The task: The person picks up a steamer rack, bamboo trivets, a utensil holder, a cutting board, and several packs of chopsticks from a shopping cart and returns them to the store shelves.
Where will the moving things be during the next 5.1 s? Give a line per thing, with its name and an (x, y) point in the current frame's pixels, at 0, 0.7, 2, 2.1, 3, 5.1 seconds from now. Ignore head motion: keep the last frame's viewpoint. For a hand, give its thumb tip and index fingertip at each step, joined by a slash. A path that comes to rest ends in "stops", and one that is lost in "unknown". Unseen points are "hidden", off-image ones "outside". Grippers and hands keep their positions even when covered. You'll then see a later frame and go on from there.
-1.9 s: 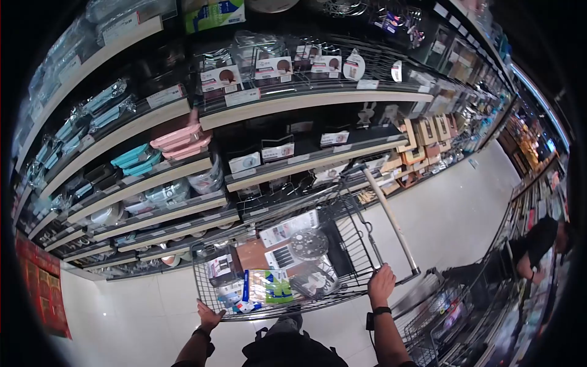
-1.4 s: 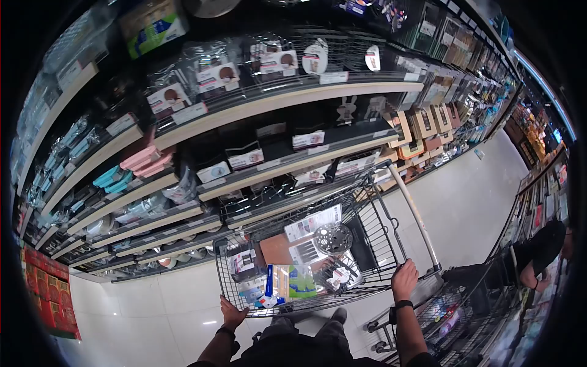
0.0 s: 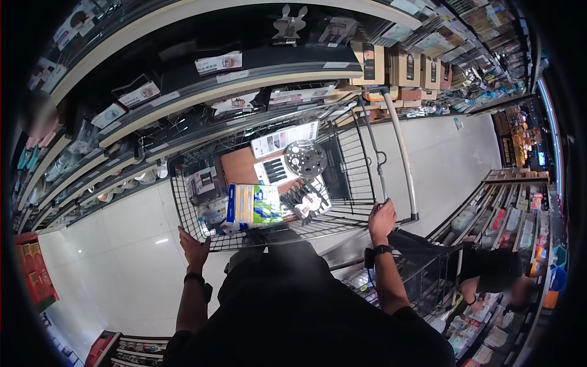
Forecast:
metal wire shopping cart: (286, 179) (284, 178) (272, 181) stops
round perforated steel steamer rack: (305, 159) (305, 158) (214, 224) (196, 231) (144, 276) hidden
left hand: (207, 239)/(178, 227) (211, 250)/(193, 238) (193, 236)/(191, 226) (175, 241)/(174, 231) (130, 268)/(136, 251) unknown
right hand: (377, 205)/(388, 200) (317, 156)/(316, 163) (242, 234)/(227, 232) (229, 242)/(206, 236) (144, 273)/(141, 254) unknown

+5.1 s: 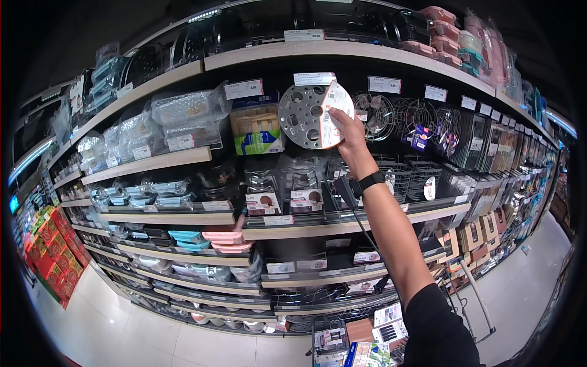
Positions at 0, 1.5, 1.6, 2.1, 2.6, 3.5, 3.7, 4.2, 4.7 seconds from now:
round perforated steel steamer rack: hidden (314, 159) (297, 190) (262, 319) (282, 334) (318, 120) (316, 116) (310, 117) (315, 114)
round perforated steel steamer rack: hidden hidden hidden hidden (259, 310) (236, 363) (236, 364) (240, 365) (244, 359)

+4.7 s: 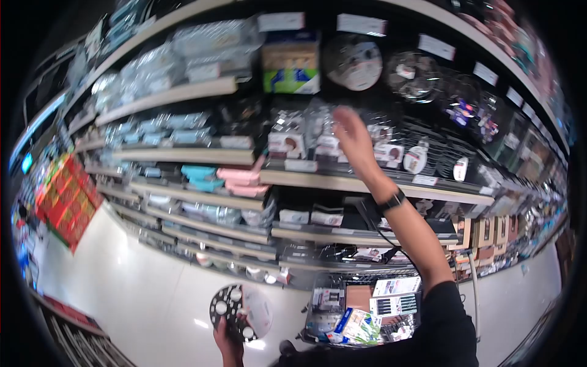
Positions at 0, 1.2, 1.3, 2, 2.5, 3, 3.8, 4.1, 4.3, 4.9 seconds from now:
round perforated steel steamer rack: (240, 312) (349, 105) (359, 80) (361, 60) (353, 58) stops
bamboo trivet in blue-green packaging: (359, 326) (359, 326) (359, 326) (359, 326) (359, 326) (359, 326) (360, 327) (371, 305) (375, 294) (378, 295)
left hand: (221, 317)/(228, 308) (242, 314)/(255, 303) (243, 315)/(254, 305) (241, 315)/(250, 307) (243, 316)/(252, 308) outside/(260, 366) (281, 363)/(279, 361) (294, 348)/(292, 346) (325, 316)/(326, 316) (323, 306)/(325, 306)
right hand: (334, 128)/(336, 112) (373, 122)/(367, 115) (378, 98)/(374, 92) (376, 74)/(373, 68) (366, 107)/(366, 101) (378, 296)/(376, 299) (362, 331)/(361, 324) (375, 310)/(370, 306) (382, 302)/(375, 292) (379, 308)/(377, 298)

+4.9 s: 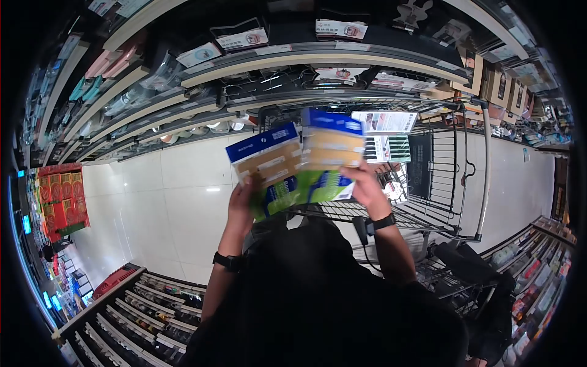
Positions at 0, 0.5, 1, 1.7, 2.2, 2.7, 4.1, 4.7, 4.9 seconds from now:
bamboo trivet in blue-green packaging: (330, 156) (257, 179) (168, 182) (137, 155) (93, 77) hidden hidden hidden hidden
bamboo trivet in blue-green packaging: (270, 172) hidden hidden hidden hidden hidden (89, 126) (95, 126) (98, 126)
left hand: (247, 180)/(257, 174) (245, 186)/(247, 179) (148, 166)/(153, 167) (109, 133)/(116, 136) (62, 75)/(70, 78) unknown
right hand: (342, 171)/(339, 153) (268, 165)/(268, 156) (167, 164)/(172, 162) (132, 135)/(143, 132) (76, 47)/(86, 39) unknown

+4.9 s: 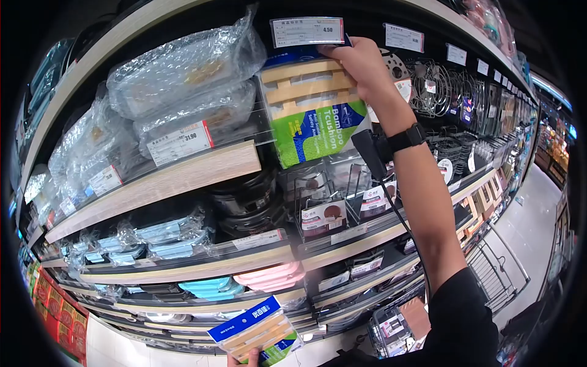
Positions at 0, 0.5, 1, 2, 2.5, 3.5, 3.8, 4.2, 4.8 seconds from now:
bamboo trivet in blue-green packaging: (257, 335) (262, 335) (287, 311) (314, 107) (313, 103) (326, 119) stops
left hand: (255, 349)/(243, 343) (257, 348)/(247, 342) (274, 334)/(270, 323) (263, 341)/(264, 336) (270, 339)/(272, 334) (293, 346)/(296, 345) (303, 366)/(305, 366) outside outside
right hand: (322, 48)/(320, 48) (331, 58)/(346, 48) (297, 288)/(294, 267) (339, 49)/(330, 55) (330, 44)/(328, 53) (334, 134)/(329, 118) (403, 264)/(398, 260) outside/(420, 364) outside

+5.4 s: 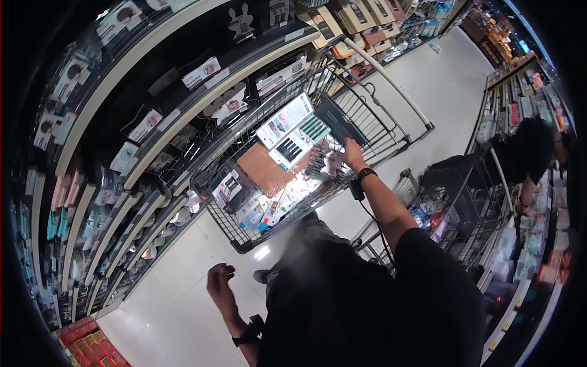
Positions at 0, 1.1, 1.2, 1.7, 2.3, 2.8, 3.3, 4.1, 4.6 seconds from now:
dark wire utensil holder: (327, 160) (290, 209) (289, 220) (291, 228) (265, 25) (247, 27) (246, 35) (252, 35) (252, 35)
left hand: (222, 269)/(225, 266) (265, 235)/(262, 221) (273, 246)/(263, 230) (278, 262)/(269, 246) (268, 231)/(271, 225) (275, 227)/(276, 222) (276, 226)/(277, 222) (292, 207)/(287, 208) (288, 208)/(286, 216)
right hand: (336, 154)/(343, 142) (328, 217)/(331, 211) (325, 228)/(324, 225) (328, 233)/(325, 231) (285, 24)/(283, 26) (265, 20)/(267, 20) (264, 25)/(262, 27) (283, 45)/(277, 38) (364, 74)/(359, 61)

